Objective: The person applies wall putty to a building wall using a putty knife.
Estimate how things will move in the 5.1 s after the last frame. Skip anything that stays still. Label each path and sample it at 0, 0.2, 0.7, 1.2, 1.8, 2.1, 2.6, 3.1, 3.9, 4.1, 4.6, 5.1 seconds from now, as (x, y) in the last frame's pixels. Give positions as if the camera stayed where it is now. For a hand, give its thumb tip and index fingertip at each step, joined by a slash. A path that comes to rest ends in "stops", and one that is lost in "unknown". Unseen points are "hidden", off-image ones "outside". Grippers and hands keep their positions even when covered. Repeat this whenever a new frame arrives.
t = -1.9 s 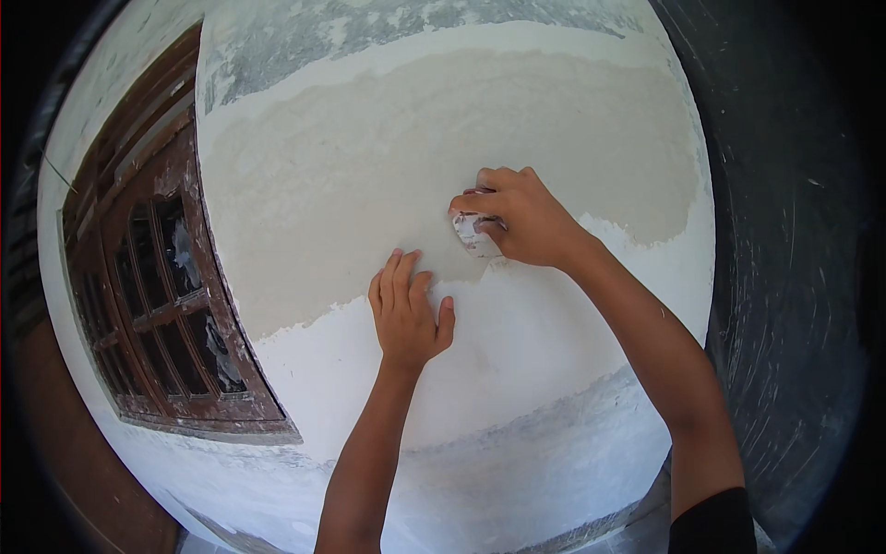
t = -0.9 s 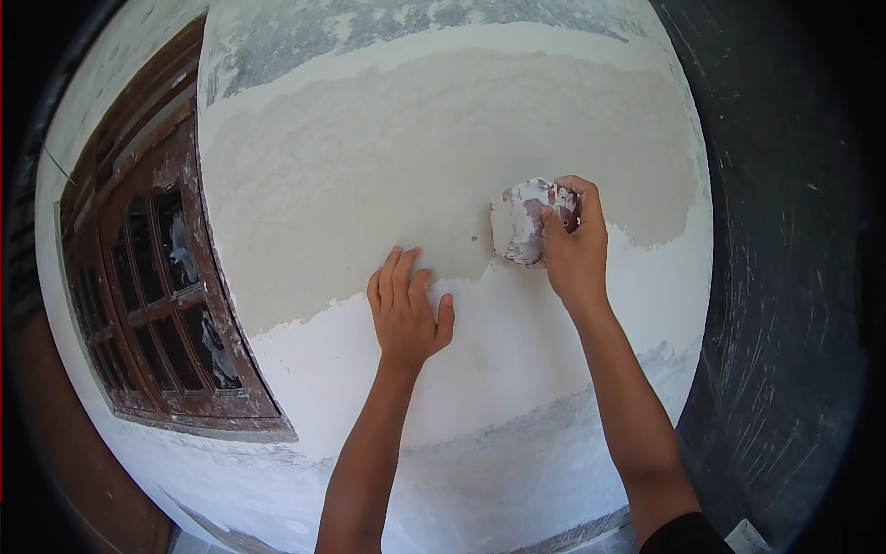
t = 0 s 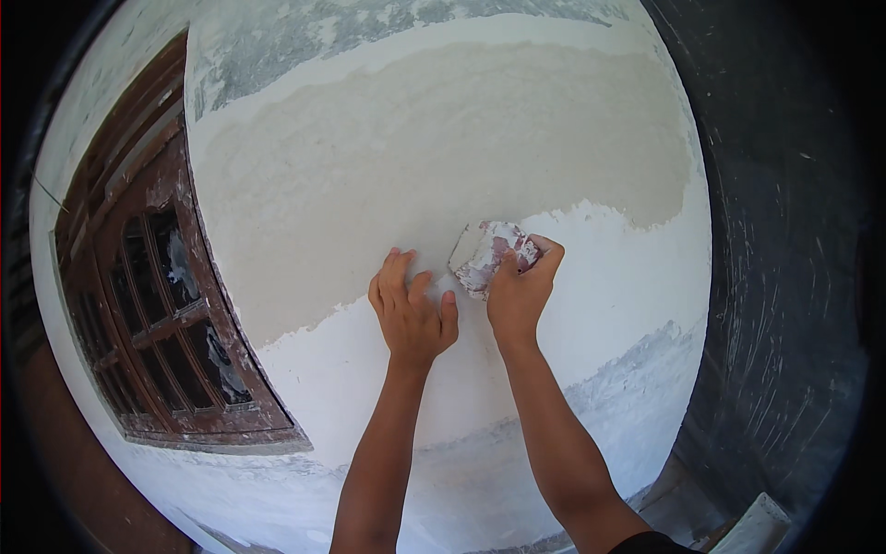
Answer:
putty knife: (491, 256) (500, 263) (489, 255) (524, 260) (493, 179) (471, 188) (468, 229) (519, 151) (555, 174) (579, 198) (663, 310) (699, 432)
left hand: (445, 289)/(426, 268) (445, 290)/(426, 269) (445, 289)/(426, 269) (445, 290)/(428, 270) (445, 288)/(425, 267) (447, 288)/(427, 266) (444, 288)/(425, 268) (445, 289)/(426, 268) (453, 291)/(442, 272) (506, 299)/(485, 278) (637, 382)/(620, 365) (649, 482)/(643, 469)
right hand: (514, 251)/(535, 236) (522, 263)/(544, 248) (512, 255)/(531, 239) (542, 259)/(559, 235) (511, 173)/(484, 162) (492, 184)/(461, 180) (486, 212)/(454, 207) (528, 145)/(515, 121) (576, 161)/(571, 133) (600, 183)/(588, 155) (678, 294)/(665, 272) (714, 418)/(707, 397)

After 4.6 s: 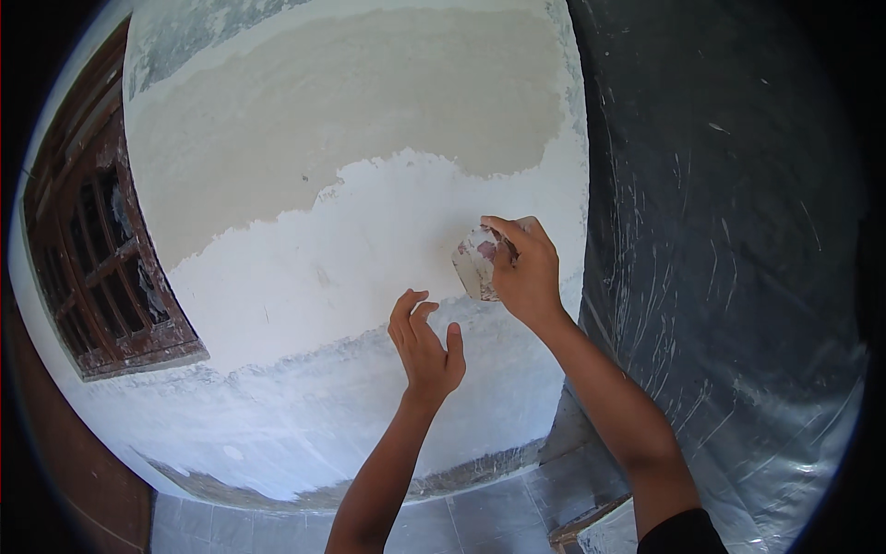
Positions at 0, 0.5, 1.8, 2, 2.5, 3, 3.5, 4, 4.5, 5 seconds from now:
putty knife: (482, 258) (539, 392) (634, 545) (628, 550) (622, 548) (622, 546) (619, 548) (612, 548) (614, 530) (615, 531)
left hand: (450, 323)/(432, 303) (481, 430)/(473, 414) outside outside outside outside outside outside outside/(566, 552) outside/(566, 549)
right hand: (503, 244)/(488, 221) (560, 383)/(550, 358) (643, 539)/(646, 527) (636, 546)/(638, 534) (629, 547)/(633, 535) (627, 546)/(632, 534) (625, 548)/(630, 537) (617, 548)/(623, 535) (619, 530)/(624, 516) (619, 531)/(625, 518)

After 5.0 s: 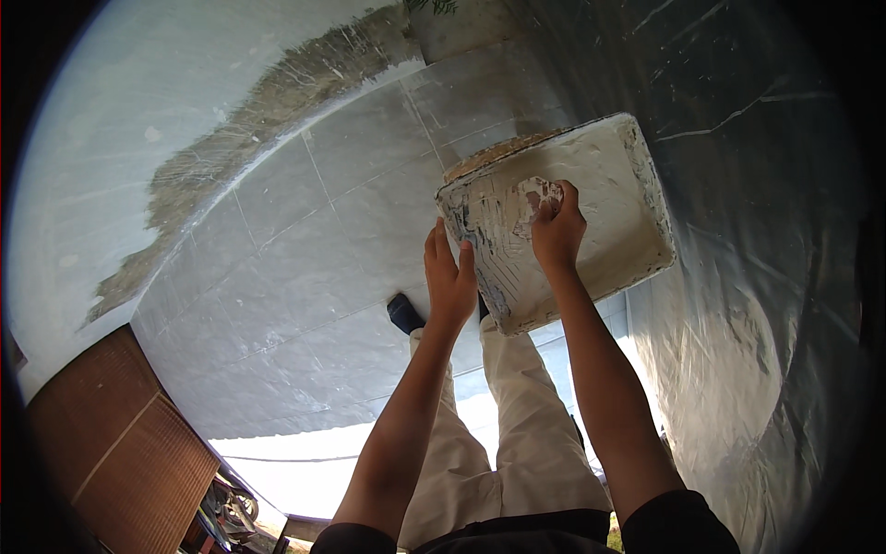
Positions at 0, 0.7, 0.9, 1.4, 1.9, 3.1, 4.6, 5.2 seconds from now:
putty knife: (536, 201) (549, 199) (542, 201) (534, 197) (529, 193) (486, 211) hidden hidden
left hand: (464, 242)/(438, 219) (467, 247)/(437, 222) (471, 248)/(439, 222) (470, 248)/(440, 222) (473, 248)/(441, 221) (425, 247)/(408, 220) unknown
right hand: (544, 204)/(557, 180) (556, 207)/(568, 181) (552, 206)/(561, 179) (544, 202)/(556, 176) (537, 194)/(548, 171) (499, 208)/(509, 185) unknown

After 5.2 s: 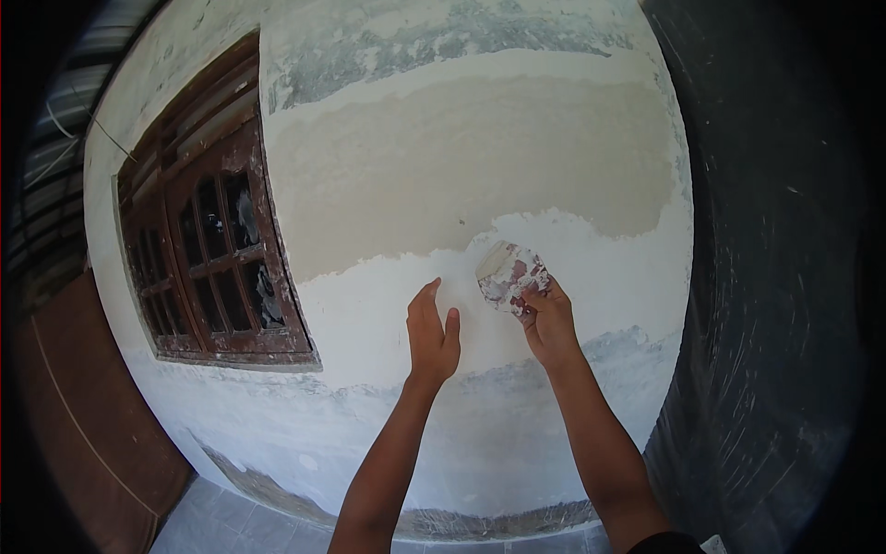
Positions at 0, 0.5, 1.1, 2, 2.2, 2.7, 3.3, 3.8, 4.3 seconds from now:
putty knife: (512, 280) (504, 242) (476, 262) (500, 187) (511, 192) (493, 207) (536, 207) (471, 221) (512, 184)
left hand: (455, 309)/(435, 281) (429, 268)/(428, 243) (436, 270)/(428, 249) (437, 262)/(428, 240) stops
right hand: (521, 291)/(522, 267) (508, 266)/(509, 237) (468, 292)/(466, 260) (515, 183)/(499, 150) (521, 192)/(513, 158) (511, 204)/(509, 170) (548, 206)/(553, 172) (487, 220)/(478, 187) (519, 184)/(524, 149)

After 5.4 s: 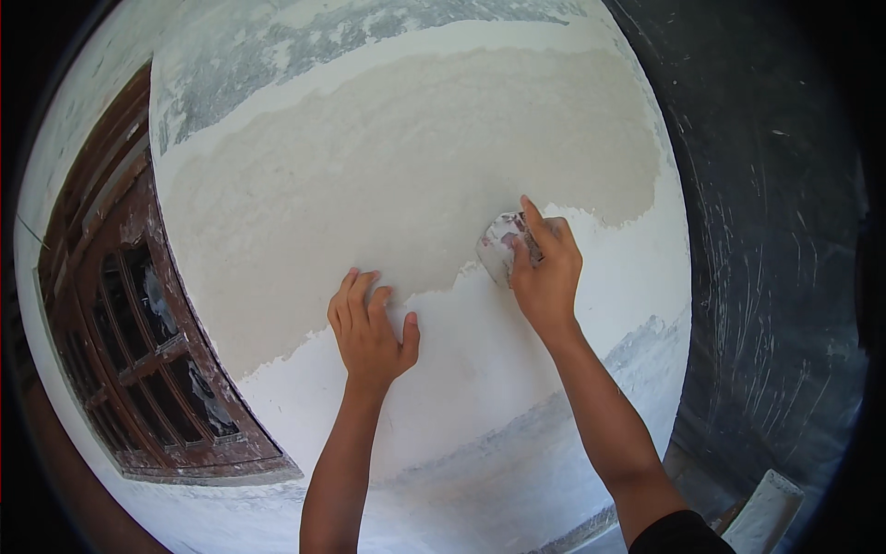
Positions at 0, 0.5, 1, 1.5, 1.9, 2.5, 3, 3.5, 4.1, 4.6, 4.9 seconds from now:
putty knife: (508, 247) (466, 270) (517, 227) (520, 216) (525, 197) (529, 176) (440, 251) (520, 203) (554, 246) (603, 340) (631, 411)
left hand: (408, 312)/(387, 287) (409, 312)/(391, 288) (409, 312)/(388, 287) (409, 311)/(389, 285) (407, 313)/(389, 287) (409, 312)/(389, 285) (411, 309)/(389, 273) (405, 309)/(382, 263) (502, 323)/(469, 291) (587, 393)/(558, 369) (608, 463)/(590, 443)
right hand: (522, 245)/(523, 199) (485, 270)/(476, 225) (533, 225)/(543, 180) (534, 210)/(543, 168) (535, 199)/(547, 154) (532, 177)/(545, 134) (491, 220)/(492, 174) (533, 204)/(538, 158) (570, 240)/(573, 196) (614, 333)/(616, 292) (646, 400)/(651, 362)

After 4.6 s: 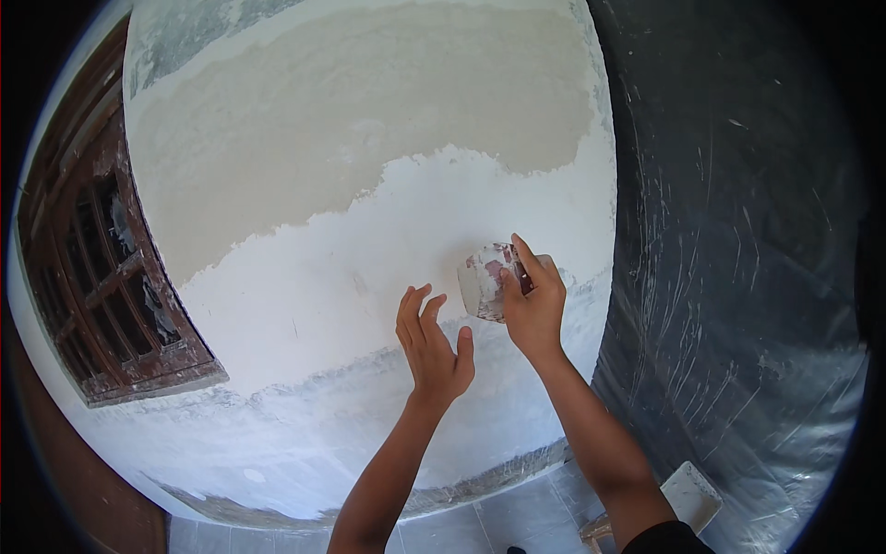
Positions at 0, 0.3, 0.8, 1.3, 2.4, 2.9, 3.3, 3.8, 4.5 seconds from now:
putty knife: (493, 280) (517, 356) (585, 416) (648, 465) (662, 541) (655, 536) (654, 536) (650, 540) (648, 522)
left hand: (467, 327)/(442, 298) (481, 401)/(466, 376) (543, 453)/(533, 432) (625, 491)/(614, 477) outside/(609, 551) (619, 550)/(603, 552) (621, 549)/(606, 552) (622, 548)/(608, 550) (617, 542)/(601, 541)
right hand: (507, 276)/(513, 236) (534, 350)/(544, 313) (602, 415)/(608, 380) (661, 461)/(662, 436) (670, 537)/(671, 528) (663, 534)/(664, 524) (662, 533)/(662, 524) (658, 535)/(659, 527) (655, 520)/(655, 511)

